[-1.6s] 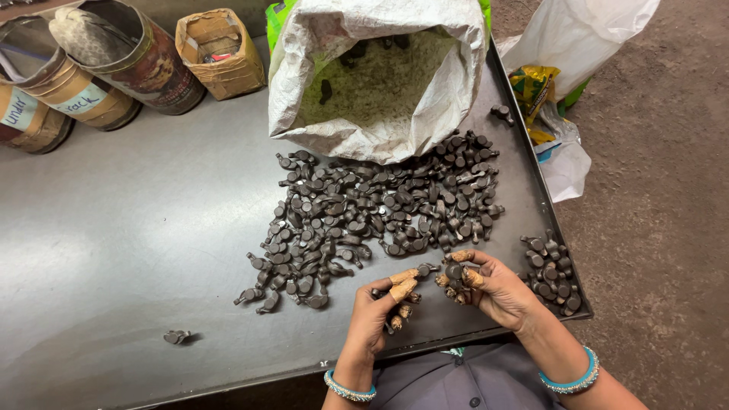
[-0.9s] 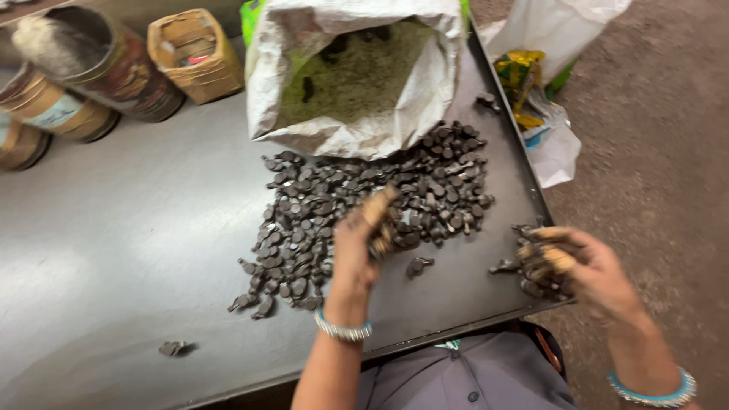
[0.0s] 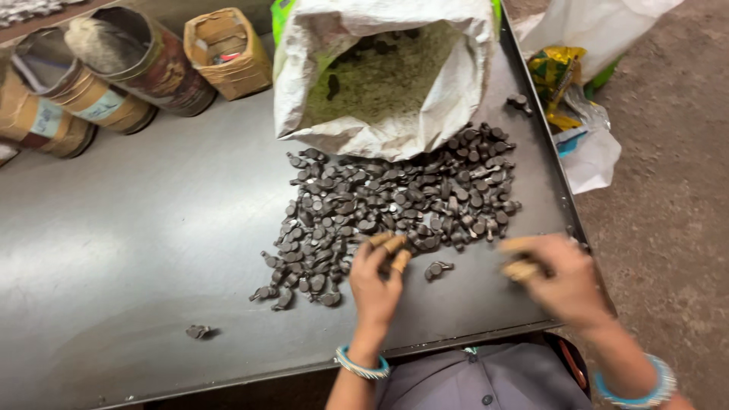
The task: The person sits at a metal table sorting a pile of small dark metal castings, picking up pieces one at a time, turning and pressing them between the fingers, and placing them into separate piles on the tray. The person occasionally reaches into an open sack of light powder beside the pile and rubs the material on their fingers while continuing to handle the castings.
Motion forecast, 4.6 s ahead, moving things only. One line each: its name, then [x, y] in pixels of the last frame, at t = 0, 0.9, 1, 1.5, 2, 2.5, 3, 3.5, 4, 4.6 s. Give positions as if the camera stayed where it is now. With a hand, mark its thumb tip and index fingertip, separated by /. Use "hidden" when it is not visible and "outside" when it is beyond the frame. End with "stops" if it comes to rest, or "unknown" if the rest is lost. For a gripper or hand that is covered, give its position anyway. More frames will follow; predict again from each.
small dark metal casting: [437, 270] [441, 268] [441, 269] [444, 274] [655, 288] hidden hidden hidden hidden hidden
small dark metal casting: hidden hidden hidden hidden [410, 247] [427, 274] [421, 274] [418, 285] [424, 271] hidden
small dark metal casting: hidden hidden hidden hidden hidden [438, 245] [455, 277] [447, 273] [443, 279] [424, 270]
left hand: [405, 251]/[399, 236] [430, 277]/[425, 264] [429, 277]/[426, 266] [435, 282]/[428, 271] [414, 259]/[404, 233] [420, 289]/[419, 269] [419, 289]/[412, 267] [431, 285]/[427, 267] [422, 279]/[424, 277] [398, 271]/[411, 275]
right hand: [514, 269]/[514, 248] [454, 268]/[447, 245] [453, 268]/[446, 249] [453, 284]/[444, 261] [654, 291]/[661, 264] [456, 260]/[447, 237] [477, 289]/[467, 269] [460, 282]/[466, 262] [455, 267]/[451, 263] [444, 273]/[428, 255]

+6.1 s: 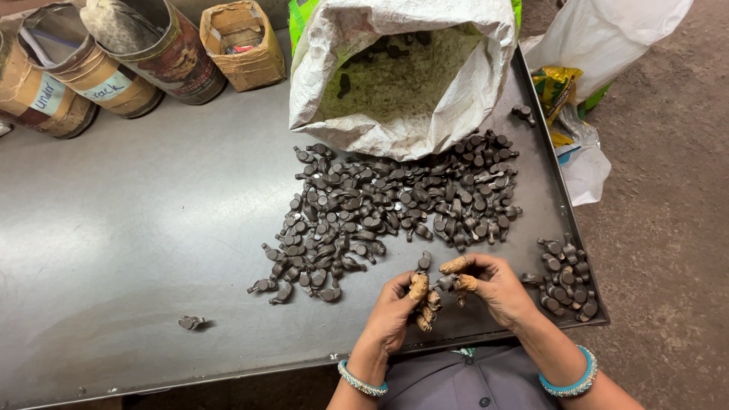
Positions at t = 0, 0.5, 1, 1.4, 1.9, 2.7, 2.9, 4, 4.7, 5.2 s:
small dark metal casting: [425, 261] [423, 269] [442, 271] [461, 269] [469, 272] [613, 293] hidden hidden hidden hidden
small dark metal casting: [424, 232] [424, 232] [424, 232] [424, 232] [424, 232] [422, 241] [423, 253] [431, 276] [443, 273] [453, 282]
handful of dark metal castings: [419, 305] [395, 299] [385, 297] [387, 299] [390, 298] [404, 277] [402, 284] [406, 297] [420, 303] [425, 305]
left hand: [423, 283]/[428, 282] [385, 269]/[402, 282] [377, 268]/[392, 277] [381, 270]/[393, 278] [386, 267]/[398, 278] [425, 278]/[413, 237] [424, 289]/[412, 239] [412, 275]/[413, 272] [419, 272]/[431, 279] [427, 273]/[437, 277]
right hand: [454, 275]/[444, 266] [438, 284]/[425, 259] [447, 272]/[443, 254] [473, 262]/[447, 250] [484, 269]/[466, 256] [632, 286]/[651, 277] [516, 267]/[528, 250] [448, 285]/[449, 263] [455, 266]/[441, 259] [457, 277]/[453, 268]

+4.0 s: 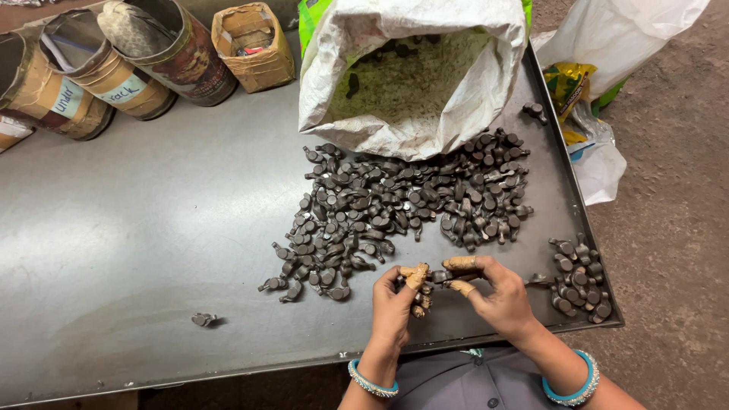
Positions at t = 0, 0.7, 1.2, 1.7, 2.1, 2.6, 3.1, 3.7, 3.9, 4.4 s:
small dark metal casting: [440, 276] [453, 272] [463, 281] hidden hidden hidden hidden hidden hidden hidden
small dark metal casting: hidden hidden hidden hidden [447, 225] [450, 275] [450, 275] [458, 287] [458, 292] hidden
handful of dark metal castings: [415, 296] [429, 303] [434, 305] hidden hidden hidden hidden [432, 302] [432, 301] [383, 301]
left hand: [421, 274]/[422, 271] [428, 271]/[440, 278] [436, 272]/[446, 277] [383, 228]/[366, 197] [389, 237]/[375, 208] [396, 247]/[386, 219] [417, 267]/[411, 247] [439, 282]/[440, 275] [435, 281]/[436, 278] [367, 277]/[387, 279]
right hand: [458, 284]/[459, 263] [465, 265]/[451, 258] [466, 276]/[462, 268] [666, 303]/[689, 295] [466, 252]/[458, 223] [457, 295]/[455, 265] [465, 279]/[471, 261] [469, 275]/[468, 265] [467, 277]/[461, 270] [436, 257]/[415, 229]

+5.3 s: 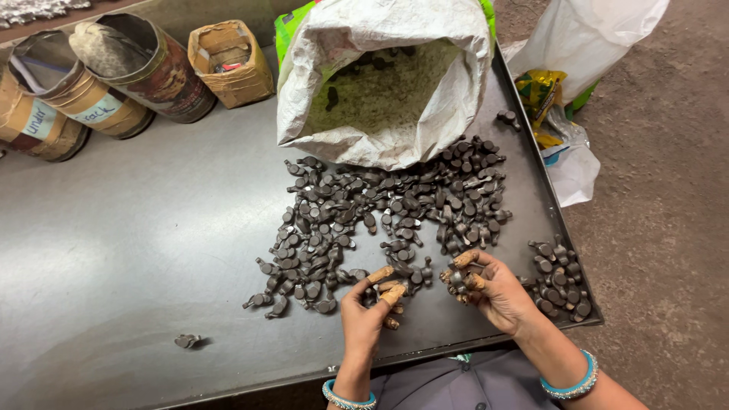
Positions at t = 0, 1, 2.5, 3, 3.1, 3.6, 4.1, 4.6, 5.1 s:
handful of dark metal castings: [380, 298] [384, 304] [398, 308] [388, 300] [383, 298] [386, 300] [390, 299] [393, 298] [368, 171]
small dark metal casting: hidden [435, 274] [457, 274] hidden hidden hidden hidden hidden hidden
small dark metal casting: hidden hidden hidden [430, 278] [433, 287] [440, 297] [462, 274] [467, 283] [476, 278]
left hand: [398, 291]/[391, 271] [370, 273]/[396, 276] [389, 281]/[409, 281] [366, 280]/[390, 274] [361, 281]/[383, 273] [364, 280]/[388, 274] [368, 279]/[391, 276] [372, 277]/[395, 274] [325, 153]/[370, 140]
right hand: [464, 273]/[457, 259] [437, 287]/[449, 250] [467, 271]/[450, 264] [438, 287]/[429, 260] [443, 299]/[437, 270] [451, 299]/[454, 279] [475, 274]/[454, 263] [476, 283]/[462, 266] [490, 283]/[466, 270]

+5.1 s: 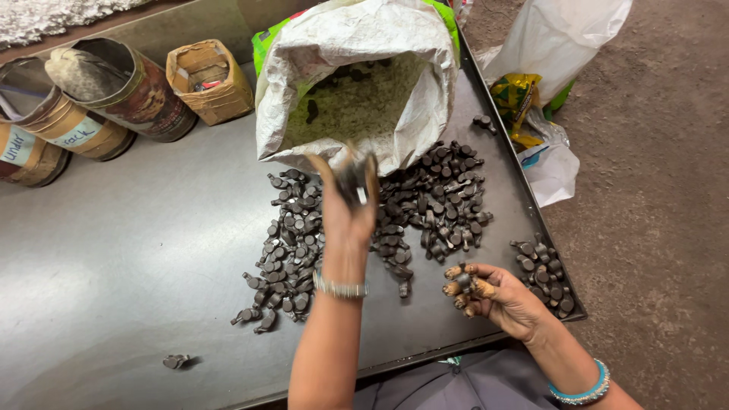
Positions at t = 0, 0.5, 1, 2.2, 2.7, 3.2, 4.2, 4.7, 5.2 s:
small dark metal casting: [465, 280] [623, 267] hidden hidden hidden hidden hidden hidden hidden
small dark metal casting: [404, 288] [404, 288] [404, 288] [419, 284] [421, 283] [435, 288] hidden hidden hidden
left hand: [308, 165]/[353, 149] [379, 266]/[388, 248] [394, 284]/[397, 266] [401, 283]/[402, 274] [402, 289]/[400, 277] [420, 295]/[415, 281] [373, 286]/[369, 265] [397, 277]/[396, 260] [390, 281]/[392, 272]
right hand: [479, 283]/[455, 272] [617, 275]/[620, 253] [577, 258]/[587, 242] [438, 275]/[433, 270] [441, 294]/[436, 270] [447, 297]/[442, 273] [439, 280]/[431, 257] [432, 278]/[430, 262] [439, 296]/[435, 264]

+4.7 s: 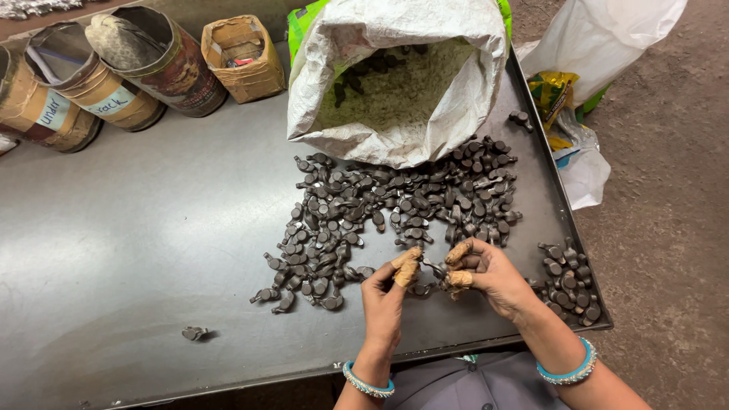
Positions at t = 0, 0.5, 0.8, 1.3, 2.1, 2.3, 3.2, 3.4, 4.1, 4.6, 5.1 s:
small dark metal casting: [420, 290] [429, 280] [434, 274] [441, 280] hidden hidden hidden hidden hidden hidden hidden
small dark metal casting: hidden hidden hidden hidden hidden hidden [422, 266] [422, 266] [434, 271] [437, 274] [442, 279]
left hand: [414, 270]/[414, 253] [406, 274]/[408, 265] [414, 276]/[417, 271] [419, 278]/[420, 283] [382, 280]/[369, 269] [374, 286]/[356, 266] [400, 270]/[412, 273] [390, 272]/[415, 282] [420, 293]/[409, 282] [431, 292]/[423, 291] [426, 292]/[423, 290]
right hand: [449, 274]/[449, 258] [456, 293]/[454, 261] [453, 280]/[452, 264] [458, 270]/[455, 262] [422, 314]/[419, 278] [421, 309]/[422, 284] [462, 292]/[463, 262] [445, 297]/[438, 275] [444, 264]/[447, 249] [449, 271]/[448, 252] [452, 276]/[444, 261]

